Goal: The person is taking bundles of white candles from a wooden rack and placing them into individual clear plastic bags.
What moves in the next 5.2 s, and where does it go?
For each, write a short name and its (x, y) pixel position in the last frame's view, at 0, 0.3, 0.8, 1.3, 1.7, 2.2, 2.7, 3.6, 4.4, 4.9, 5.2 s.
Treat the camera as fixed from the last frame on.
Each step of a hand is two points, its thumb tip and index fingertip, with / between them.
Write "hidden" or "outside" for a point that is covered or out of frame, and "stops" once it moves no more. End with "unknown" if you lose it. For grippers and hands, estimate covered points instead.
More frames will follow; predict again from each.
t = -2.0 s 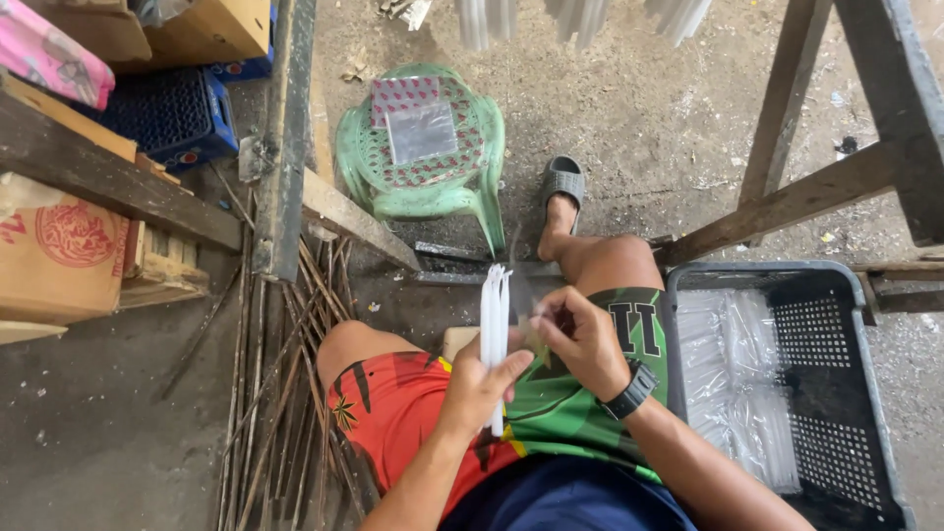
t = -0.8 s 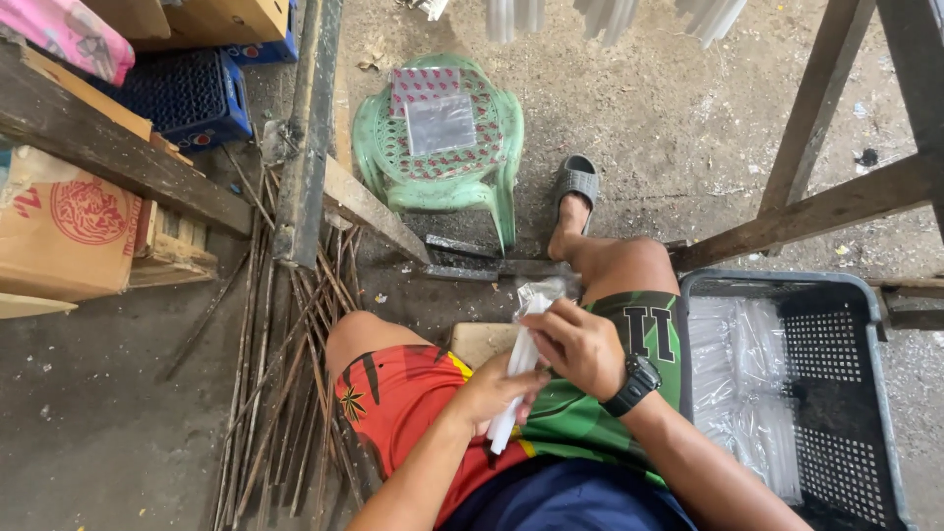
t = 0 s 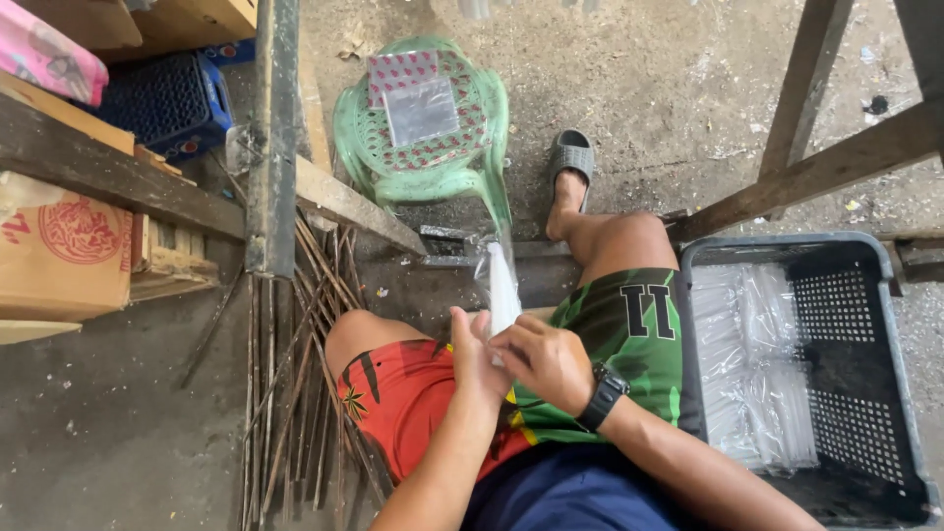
bundle of white candles: (501, 295) (517, 326) (607, 315) (664, 343) (696, 359) (703, 359) (707, 362) (723, 370) (750, 424) (757, 418) (757, 418)
clear plastic bag: (499, 277) (524, 305) (595, 322) (657, 349) (690, 363) (698, 363) (707, 362) (719, 369) (750, 424) (757, 418) (757, 418)
left hand: (459, 304)/(487, 306) (471, 298)/(504, 310) (553, 336)/(579, 328) (658, 399)/(646, 373) (696, 419)/(674, 382) (689, 392)/(675, 383) (683, 342)/(667, 329) (737, 354)/(719, 337) (735, 351)/(713, 343) (719, 346)/(700, 339) (710, 344)/(690, 338)
right hand: (499, 353)/(495, 346) (530, 305)/(525, 304) (672, 329)/(653, 308) (719, 351)/(712, 323) (780, 372)/(756, 343) (811, 377)/(766, 336) (861, 392)/(825, 344) (781, 383)/(773, 372) (788, 453)/(756, 438) (738, 438)/(721, 432) (754, 422)/(749, 422)

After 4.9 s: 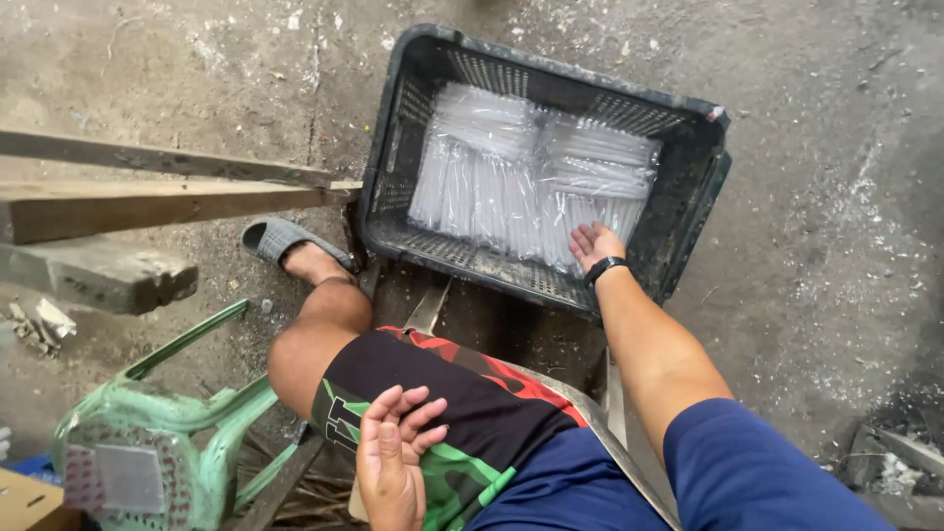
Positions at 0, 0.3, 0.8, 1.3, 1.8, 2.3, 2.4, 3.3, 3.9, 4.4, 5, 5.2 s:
bundle of white candles: hidden hidden hidden hidden hidden hidden hidden (214, 397) (185, 406) (179, 386) (126, 475) (142, 470)
bundle of white candles: hidden hidden hidden hidden hidden hidden hidden (183, 167) (197, 157) (197, 129) (179, 198) (226, 221)
left hand: (384, 425)/(397, 391) (387, 418)/(399, 388) (390, 398)/(402, 373) (374, 434)/(394, 398) outside (319, 493)/(329, 483) (319, 497)/(329, 489) outside outside outside outside outside
right hand: (599, 225)/(594, 226) (589, 202)/(594, 195) (603, 182)/(607, 185) (462, 256)/(456, 256) outside outside outside outside outside outside outside outside

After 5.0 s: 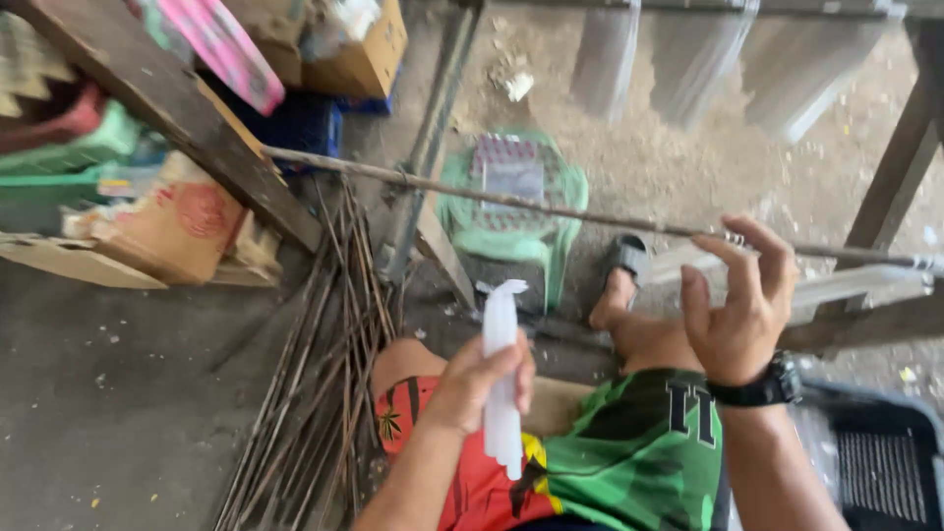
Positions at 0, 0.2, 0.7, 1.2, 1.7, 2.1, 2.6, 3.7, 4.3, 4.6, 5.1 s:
bundle of white candles: (501, 381) (545, 378) (513, 334) (498, 312) (493, 307) (492, 314) (478, 316) (531, 379) (526, 375) (560, 422) (545, 394)
clear plastic bag: hidden (507, 182) (507, 182) (505, 181) (498, 170) (473, 134) (530, 280) (591, 357) (584, 342) (593, 320) (563, 328)
bundle of white candles: (855, 286) (828, 296) stops
left hand: (520, 357)/(522, 360) (579, 355)/(574, 357) (526, 332)/(524, 339) (510, 297)/(511, 306) (506, 294)/(506, 303) (504, 298)/(504, 306) (490, 306)/(491, 316) (566, 382)/(561, 386) (561, 377)/(558, 388) (588, 432)/(577, 437) (563, 369)/(575, 374)
right hand: (695, 263)/(700, 242) (561, 309)/(551, 301) (533, 231)/(516, 241) (523, 187)/(544, 187) (525, 151)/(527, 156) (503, 96)/(502, 101) (566, 294)/(569, 297) (589, 379)/(591, 377) (606, 354)/(604, 353) (610, 339)/(605, 333) (579, 376)/(565, 370)

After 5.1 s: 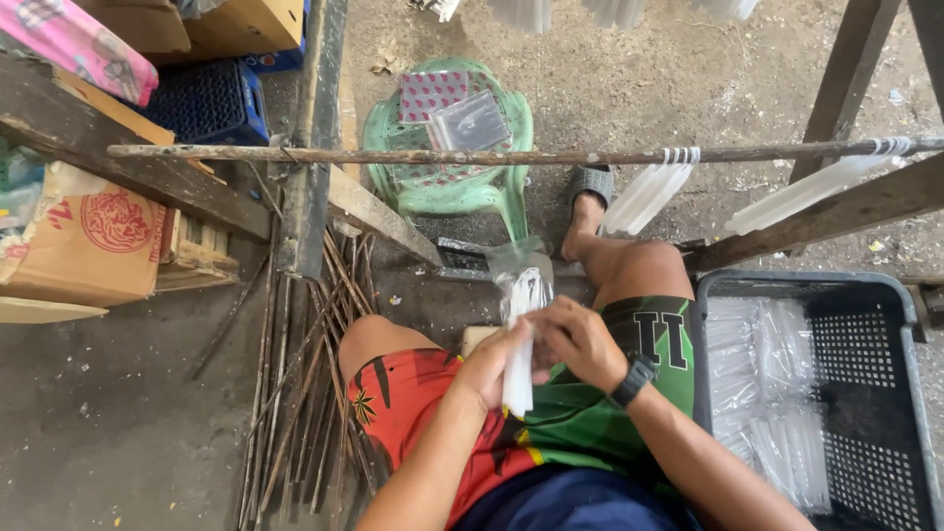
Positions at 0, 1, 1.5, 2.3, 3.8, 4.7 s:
bundle of white candles: (519, 347) (619, 346) (652, 347) (743, 388) (783, 420) outside
clear plastic bag: (521, 280) (613, 363) (645, 355) (738, 391) (807, 455) outside
left hand: (530, 321)/(545, 322) (579, 375)/(589, 349) (612, 405)/(609, 389) (690, 416)/(675, 411) (745, 325)/(733, 334) (713, 330)/(704, 332)
right hand: (545, 328)/(530, 324) (661, 333)/(621, 324) (681, 344)/(669, 312) (791, 386)/(762, 355) outside/(870, 344) outside

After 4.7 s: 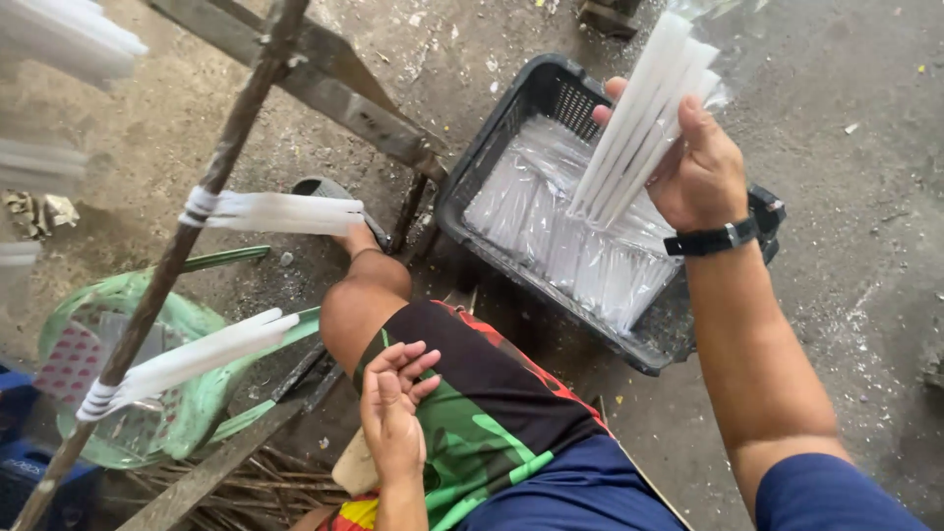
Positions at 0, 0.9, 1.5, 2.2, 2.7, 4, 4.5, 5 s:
long wooden rod: (133, 332) (133, 332) (133, 332) (133, 332) (251, 247) (162, 320) (105, 376) (76, 385)
bundle of white candles: (642, 121) (503, 187) (491, 192) hidden hidden hidden hidden hidden
clear plastic bag: (649, 115) (508, 180) (493, 188) hidden hidden hidden hidden hidden
bundle of white candles: (199, 355) (199, 355) (199, 355) (204, 355) (252, 422) outside outside outside
bundle of white candles: (283, 214) (283, 214) (283, 214) (283, 214) (277, 157) (311, 261) hidden hidden
left hand: (382, 372)/(402, 350) (391, 336)/(421, 336) (392, 341)/(416, 326) (211, 384)/(142, 335) (212, 450)/(242, 445) outside outside outside
right hand: (691, 100)/(645, 75) (522, 167)/(511, 171) (496, 200)/(503, 189) (193, 393)/(165, 384) (119, 382)/(93, 358) (84, 402)/(81, 365) (91, 354)/(87, 323) (111, 307)/(99, 298)

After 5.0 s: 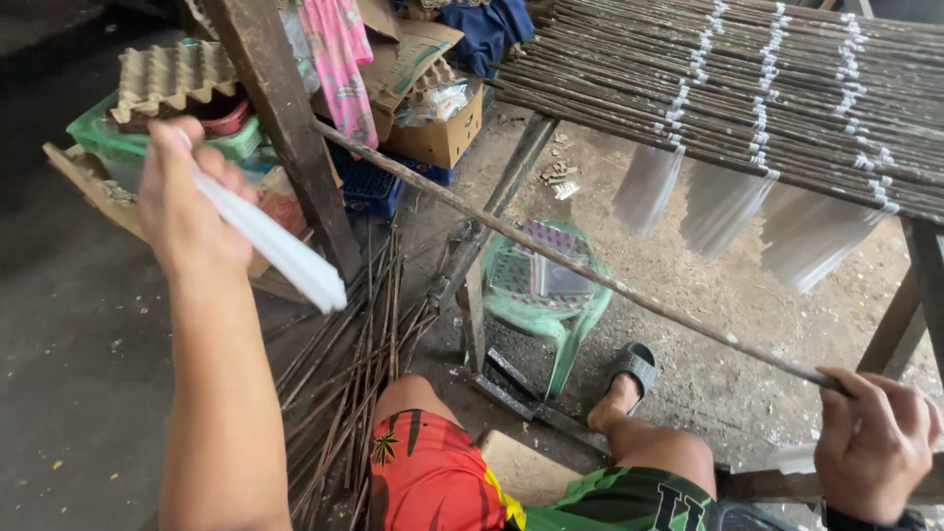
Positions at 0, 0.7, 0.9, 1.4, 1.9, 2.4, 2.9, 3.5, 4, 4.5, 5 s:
long wooden rod: (605, 282) (557, 289) stops
bundle of white candles: (265, 236) (578, 445) (565, 436) (582, 422) (555, 412) (528, 391) (526, 390) (530, 382) (526, 382) (557, 383) (501, 362)
clear plastic bag: hidden hidden hidden (564, 270) (564, 270) (555, 262) (552, 263) (540, 253) (621, 230) (565, 400) (557, 427)
left hand: (157, 125)/(198, 127) (592, 357)/(594, 361) (584, 367)/(579, 356) (571, 449)/(568, 461) (569, 415)/(566, 425) (541, 373)/(536, 398) (538, 369)/(536, 384) (541, 368)/(540, 378) (539, 369)/(537, 377) (561, 392)/(557, 372) (536, 384)/(529, 393)
right hand: (828, 381)/(828, 373) (588, 444)/(583, 405) (564, 427)/(553, 424) (585, 397)/(576, 383) (575, 360)/(568, 343) (558, 275)/(557, 278) (515, 284)/(509, 280) (554, 236)/(553, 247) (647, 220)/(645, 226) (579, 397)/(568, 397) (576, 518)/(571, 507)

